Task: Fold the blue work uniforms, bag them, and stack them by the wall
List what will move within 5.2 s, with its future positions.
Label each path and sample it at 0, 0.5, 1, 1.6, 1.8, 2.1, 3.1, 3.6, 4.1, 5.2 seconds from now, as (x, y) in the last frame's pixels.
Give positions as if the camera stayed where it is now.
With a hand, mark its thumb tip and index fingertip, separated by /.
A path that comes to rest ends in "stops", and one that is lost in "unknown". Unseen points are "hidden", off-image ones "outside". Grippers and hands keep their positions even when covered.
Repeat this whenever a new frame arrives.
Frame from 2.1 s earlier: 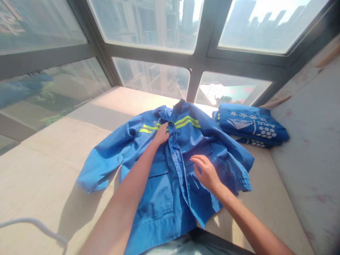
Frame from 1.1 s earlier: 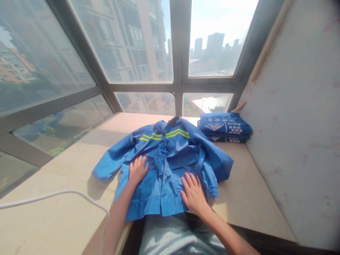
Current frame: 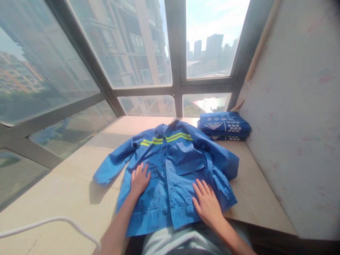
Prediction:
blue work jacket with yellow stripes: (167, 171) (167, 163) (166, 163) (164, 165) (163, 170) (164, 165) (165, 164) (166, 164) (162, 145) hidden
left hand: (149, 173)/(147, 165) (152, 163)/(153, 157) (164, 148)/(163, 142) (156, 160)/(154, 153) (140, 183)/(139, 174) (144, 175)/(142, 168) (124, 218)/(132, 202) (135, 203)/(135, 190) (102, 173)/(98, 168) unknown
right hand: (195, 197)/(193, 184) (193, 181)/(191, 170) (194, 185)/(191, 174) (195, 175)/(190, 173) (193, 176)/(186, 171) (192, 173)/(186, 168) (228, 189)/(223, 175) (219, 180)/(208, 165) (227, 134)/(219, 130) unknown

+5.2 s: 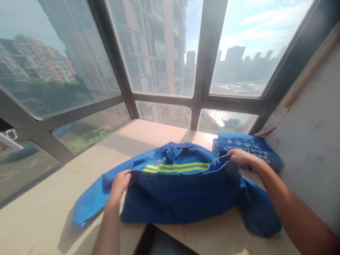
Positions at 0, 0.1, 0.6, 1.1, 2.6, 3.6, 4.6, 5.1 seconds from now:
blue work jacket with yellow stripes: hidden hidden hidden (173, 163) (169, 174) (164, 171) (166, 180) (167, 177)

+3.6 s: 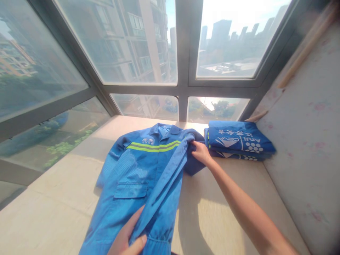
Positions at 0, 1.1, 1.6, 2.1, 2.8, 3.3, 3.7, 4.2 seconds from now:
blue work jacket with yellow stripes: (149, 184) (157, 185) (156, 183) (156, 185) (158, 188) (155, 187) (148, 181) (146, 180)
left hand: (145, 234)/(145, 208) (215, 245)/(214, 224) (217, 244)/(212, 224) (217, 250)/(213, 225) (154, 182)/(150, 171) (139, 182)/(136, 173) (131, 178)/(128, 171) (154, 159)/(164, 161)

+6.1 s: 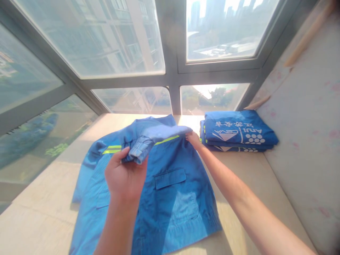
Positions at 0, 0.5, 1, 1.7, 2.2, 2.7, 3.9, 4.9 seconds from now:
blue work jacket with yellow stripes: (148, 183) (141, 186) (142, 186) (144, 181) (146, 177) (144, 177) (147, 187) (151, 190)
right hand: (186, 134)/(185, 132) (191, 162)/(193, 155) (207, 182)/(205, 169) (183, 133)/(179, 129) (184, 139)/(185, 131) (178, 142)/(178, 135) (190, 209)/(182, 197) (205, 210)/(196, 199)

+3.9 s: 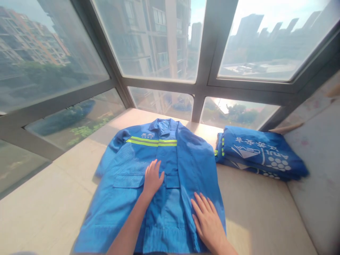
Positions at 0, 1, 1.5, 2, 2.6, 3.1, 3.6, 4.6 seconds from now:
blue work jacket with yellow stripes: (158, 181) (160, 185) (160, 187) (159, 187) (161, 187) (160, 187) (158, 187) (160, 190)
left hand: (160, 171)/(159, 161) (74, 157)/(72, 156) (97, 146)/(93, 149) (112, 180)/(112, 175) (118, 200)/(117, 182) unknown
right hand: (196, 215)/(190, 201) (211, 222)/(204, 208) unknown

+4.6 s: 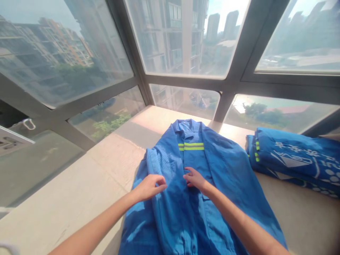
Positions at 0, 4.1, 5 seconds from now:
blue work jacket with yellow stripes: (189, 190) (185, 184) (185, 181)
left hand: (167, 188)/(165, 190) (141, 153)/(140, 148) (182, 142)/(184, 139)
right hand: (183, 178)/(182, 171) (179, 213)/(173, 212) (199, 147)/(197, 143)

